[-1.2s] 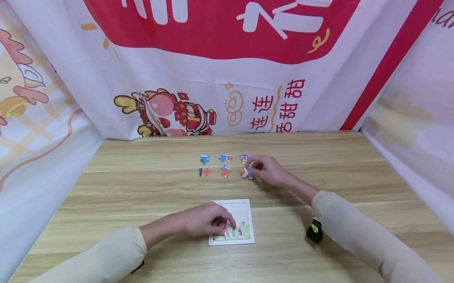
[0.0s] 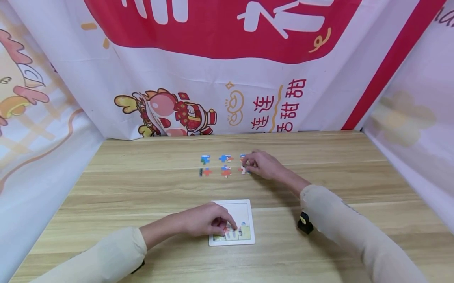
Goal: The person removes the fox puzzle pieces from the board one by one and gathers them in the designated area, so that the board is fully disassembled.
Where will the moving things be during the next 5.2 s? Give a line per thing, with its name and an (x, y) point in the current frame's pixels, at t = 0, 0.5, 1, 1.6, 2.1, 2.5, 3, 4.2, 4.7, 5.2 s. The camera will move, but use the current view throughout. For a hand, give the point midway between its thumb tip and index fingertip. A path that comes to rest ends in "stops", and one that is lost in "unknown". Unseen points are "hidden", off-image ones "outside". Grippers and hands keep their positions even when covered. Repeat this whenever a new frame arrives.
right hand: (240, 167) (241, 171) (244, 183) (242, 208) (234, 229) (232, 233) stops

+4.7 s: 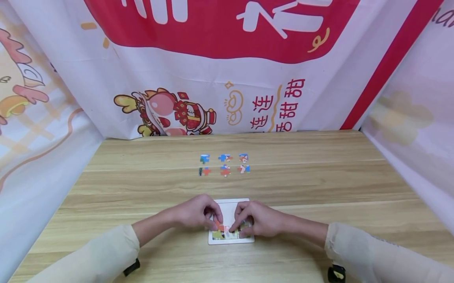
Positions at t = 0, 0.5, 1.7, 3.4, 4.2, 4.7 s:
orange and green corner puzzle piece: (218, 232) (218, 230) (207, 197) (202, 186) stops
left hand: (215, 226) (215, 223) (204, 193) (200, 181) (206, 188) (218, 203)

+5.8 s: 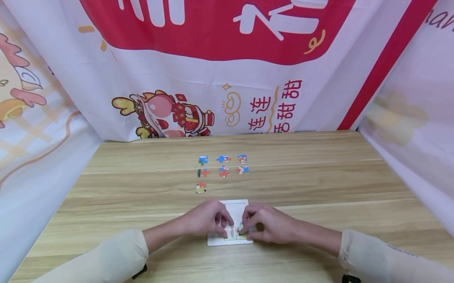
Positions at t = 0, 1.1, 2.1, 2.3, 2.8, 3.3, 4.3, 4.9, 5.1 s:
puzzle piece with dark fox legs: (231, 233) (231, 233) (231, 233) (231, 233) (231, 234) (229, 234) (228, 217) (227, 207) (225, 202)
left hand: (226, 231) (226, 233) (225, 233) (225, 233) (225, 234) (226, 232) (226, 213) (225, 203) (224, 198)

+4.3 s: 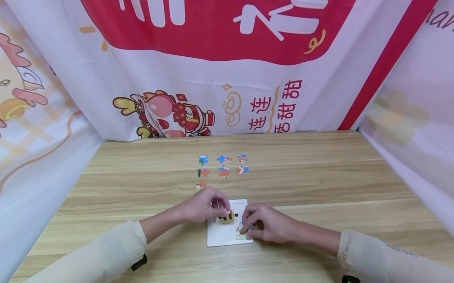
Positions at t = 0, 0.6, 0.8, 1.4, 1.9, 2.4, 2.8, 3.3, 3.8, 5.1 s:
puzzle piece with dark fox legs: (228, 217) (227, 207) (225, 201) (224, 186) stops
left hand: (226, 213) (225, 203) (224, 198) (222, 183) (223, 181) (223, 183) (223, 184) (224, 185) (225, 199) (217, 217)

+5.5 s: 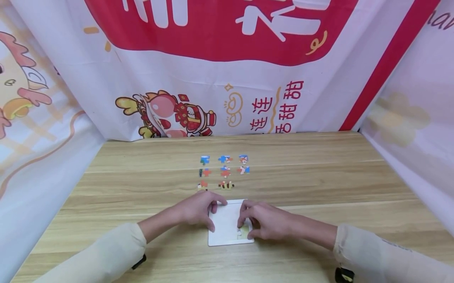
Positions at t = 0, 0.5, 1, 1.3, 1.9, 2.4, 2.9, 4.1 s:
yellow-green corner puzzle piece: (243, 233) (243, 232) (243, 231) (243, 231) (244, 229) (246, 214) (247, 203) hidden
right hand: (239, 232) (240, 231) (240, 231) (239, 230) (239, 225) (241, 211) (243, 198) unknown

